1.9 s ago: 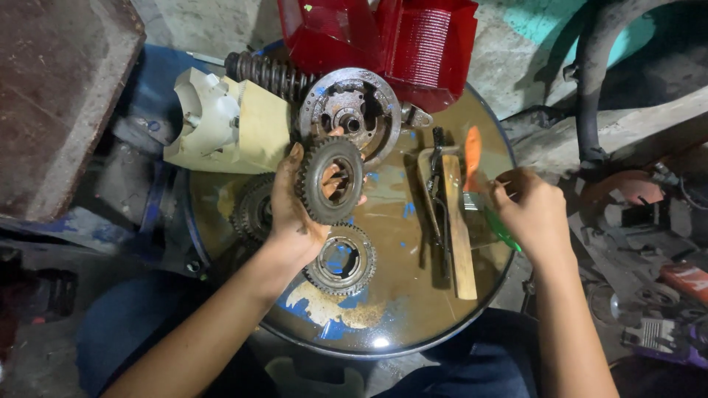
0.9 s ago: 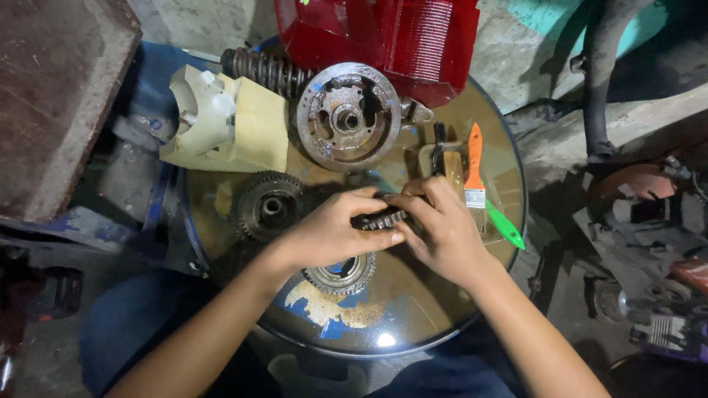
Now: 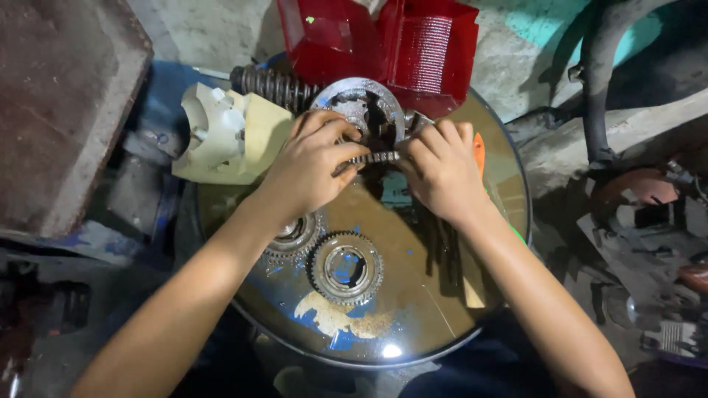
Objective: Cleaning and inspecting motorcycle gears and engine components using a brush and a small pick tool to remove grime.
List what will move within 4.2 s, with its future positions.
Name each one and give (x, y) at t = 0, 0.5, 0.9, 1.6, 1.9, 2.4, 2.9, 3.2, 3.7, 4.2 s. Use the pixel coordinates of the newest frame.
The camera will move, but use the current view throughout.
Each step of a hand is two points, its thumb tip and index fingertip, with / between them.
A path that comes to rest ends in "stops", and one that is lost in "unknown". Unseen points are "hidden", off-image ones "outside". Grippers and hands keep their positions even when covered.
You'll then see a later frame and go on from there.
steel ring gear: (374, 158) (368, 173) stops
left hand: (356, 169)/(358, 157) (350, 174)/(349, 175) (349, 172)/(346, 168) (347, 165)/(350, 146) (341, 161)/(344, 141) (351, 182)/(356, 164) (377, 283)/(384, 234) (355, 318)/(375, 249) (343, 313)/(372, 248) (345, 318)/(374, 244)
right hand: (401, 156)/(410, 153) (387, 185)/(395, 165) (382, 180)/(385, 160) (385, 171)/(394, 149) (384, 172)/(392, 147) (418, 183)/(429, 159) (427, 211)/(434, 187) (446, 215)/(452, 194) (451, 210)/(459, 195) (452, 213)/(459, 192)

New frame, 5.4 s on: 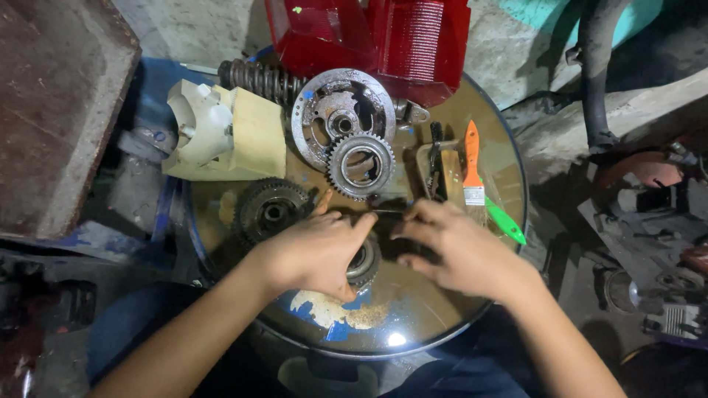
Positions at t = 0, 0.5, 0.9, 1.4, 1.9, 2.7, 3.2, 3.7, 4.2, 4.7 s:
steel ring gear: (346, 259) (345, 259) (350, 232) (351, 219) (352, 200) (353, 207) (351, 207) (341, 190) (342, 194) (331, 194)
left hand: (351, 294)/(367, 227) (352, 280)/(362, 224) (357, 258)/(362, 209) (342, 225)/(356, 204) (348, 205)/(358, 190) (338, 159)/(359, 180) (346, 157)/(362, 155) (305, 147)/(362, 147) (306, 155)/(355, 150) (308, 161)/(350, 151)
right hand: (406, 265)/(400, 237) (376, 276)/(374, 263) (365, 255)/(377, 248) (373, 222)/(377, 216) (368, 215)/(368, 202) (376, 201)/(389, 200) (387, 194)/(383, 182) (476, 179)/(483, 176) (479, 162)/(487, 154) (468, 157)/(478, 155)

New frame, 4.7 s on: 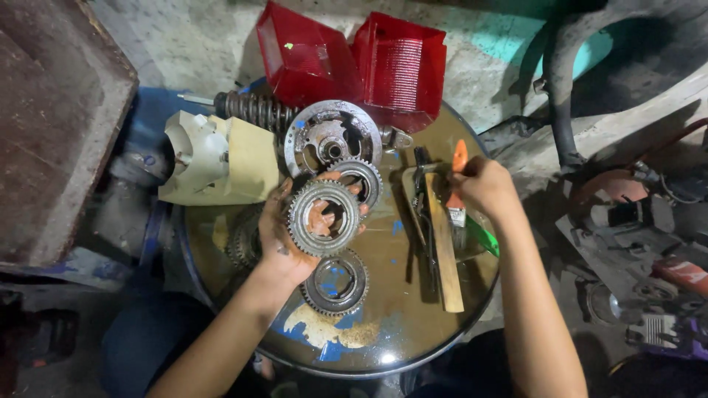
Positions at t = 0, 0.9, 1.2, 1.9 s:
orange-handled paintbrush: (457, 192) (466, 227) (421, 236) (410, 242)
left hand: (300, 186)/(340, 176) (293, 172)/(342, 165) (292, 177)/(344, 169) (288, 183)/(338, 172)
right hand: (449, 180)/(459, 177) (475, 238)/(468, 244) (435, 258)/(431, 249) (420, 258)/(417, 252)

